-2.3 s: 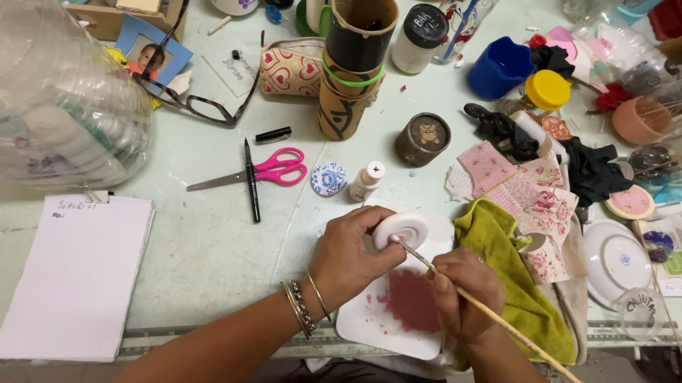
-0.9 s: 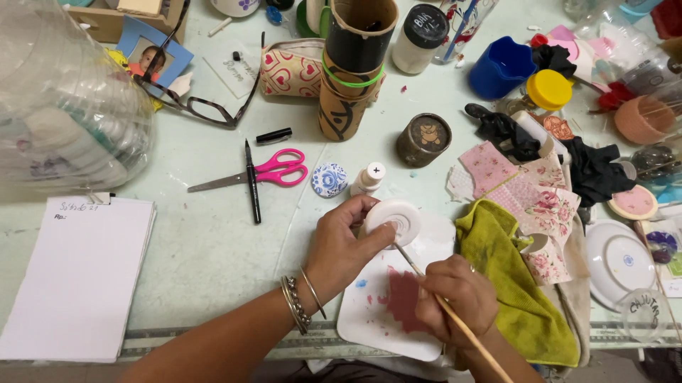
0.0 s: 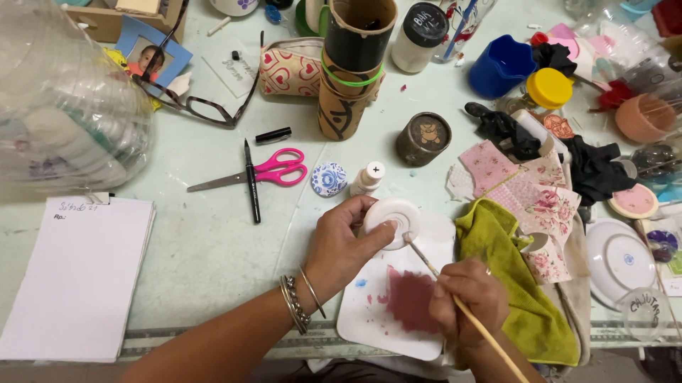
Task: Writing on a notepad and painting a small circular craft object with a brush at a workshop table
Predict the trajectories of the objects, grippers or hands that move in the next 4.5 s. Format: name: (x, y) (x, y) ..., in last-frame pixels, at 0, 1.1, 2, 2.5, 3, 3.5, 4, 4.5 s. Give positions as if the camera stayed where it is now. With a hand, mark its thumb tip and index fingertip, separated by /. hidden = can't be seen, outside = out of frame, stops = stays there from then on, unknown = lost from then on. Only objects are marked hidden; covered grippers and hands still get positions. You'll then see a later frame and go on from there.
white round craft disc: (392, 222) (387, 217) (387, 215) (409, 242) (408, 238) (402, 236) stops
wooden paintbrush: (468, 313) (457, 321) (484, 311) (548, 285) (538, 317) (527, 315) (520, 317) (483, 325)
left hand: (395, 227)/(386, 222) (388, 214)/(390, 202) (387, 212)/(392, 201) (413, 258)/(408, 242) (401, 227)/(400, 239) (394, 237)/(403, 237) (391, 233)/(409, 225) (388, 229)/(415, 218)
right hand: (437, 287)/(437, 279) (418, 298)/(423, 294) (449, 289)/(450, 284) (506, 261)/(508, 260) (479, 285)/(487, 284) (479, 282)/(487, 279) (474, 286)/(481, 282) (448, 301)/(449, 292)

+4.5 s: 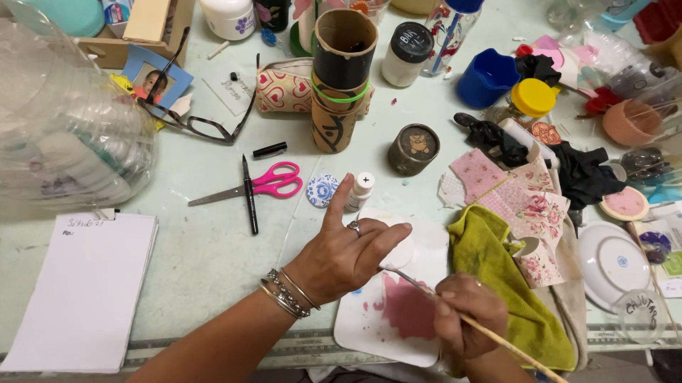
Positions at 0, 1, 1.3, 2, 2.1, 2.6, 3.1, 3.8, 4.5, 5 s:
white round craft disc: (394, 246) (395, 250) (394, 253) (357, 190) (358, 181) (367, 181) (366, 185) (363, 184) stops
wooden paintbrush: (477, 327) (526, 320) (528, 309) (515, 293) (509, 295) (497, 293) (495, 289) (503, 297) (555, 195) (493, 80)
left hand: (381, 235)/(406, 223) (385, 240)/(404, 227) (372, 240)/(403, 226) (370, 197)/(352, 184) (369, 186)/(356, 177) (362, 190)/(368, 173) (368, 196)/(370, 180) (366, 199)/(370, 179) (370, 206)/(376, 181) (204, 361)/(131, 314)
right hand: (443, 305)/(444, 295) (474, 285)/(476, 282) (477, 281)/(487, 281) (500, 277)/(510, 273) (494, 278)/(499, 271) (483, 279)/(487, 272) (481, 274)/(485, 268) (478, 272)/(481, 266) (531, 158)/(513, 155) (484, 90)/(492, 78)

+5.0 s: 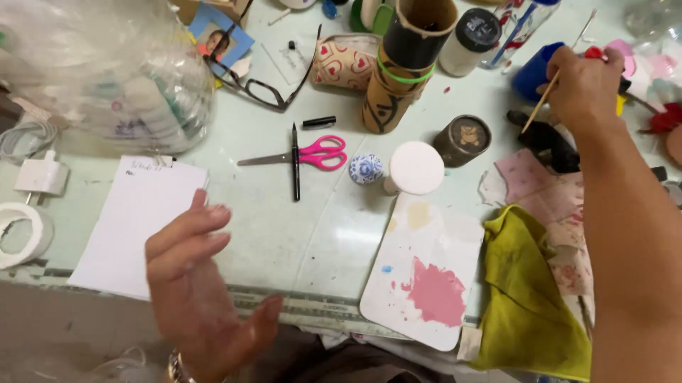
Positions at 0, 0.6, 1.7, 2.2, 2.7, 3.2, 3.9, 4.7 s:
wooden paintbrush: (557, 74) (563, 197) (346, 250) (349, 250) (335, 250) (327, 244) (343, 244) (307, 210)
blue plastic cup: (538, 72) (495, 156) (305, 264) (309, 260) (306, 261) stops
left hand: (279, 290)/(223, 239) (206, 377)/(182, 341) (331, 306)/(251, 232) (335, 295)/(275, 227) (333, 293)/(277, 229) (330, 293)/(280, 229) (338, 292)/(285, 229) (329, 300)/(276, 227)
right hand: (545, 85)/(556, 72) (501, 206)/(541, 217) (339, 257)/(332, 248) (331, 254)/(332, 259) (321, 253)/(333, 260) (300, 248)/(306, 256) (318, 250)/(324, 256) (296, 211)/(307, 189)

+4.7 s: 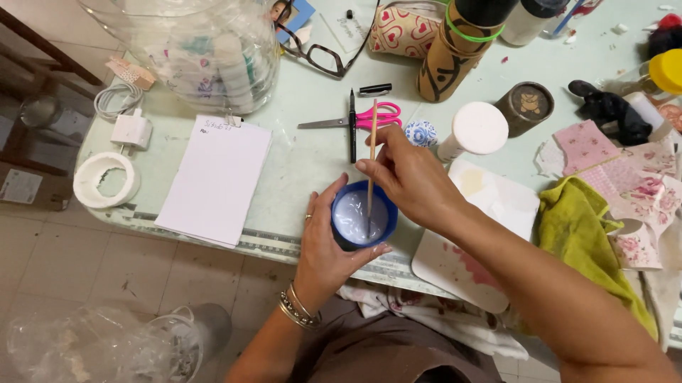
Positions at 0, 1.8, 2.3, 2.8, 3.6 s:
wooden paintbrush: (372, 165) (356, 183) stops
blue plastic cup: (363, 216) (385, 214) stops
green cloth: (586, 239) hidden (406, 339) (354, 318) (176, 198)
small brown sandpaper piece: hidden (610, 261) (581, 242) hidden hidden
right hand: (363, 164)/(372, 145) (519, 331)/(548, 319) (603, 252)/(598, 242) unknown

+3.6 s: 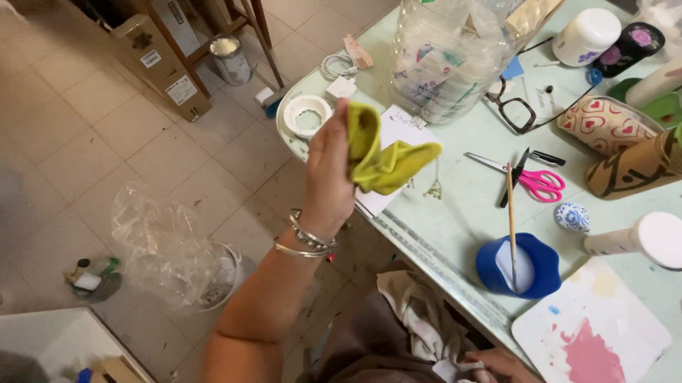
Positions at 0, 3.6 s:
green cloth: (384, 157) (412, 219)
left hand: (337, 119)/(369, 144) outside
right hand: (477, 369)/(468, 353) (342, 331)/(343, 325)

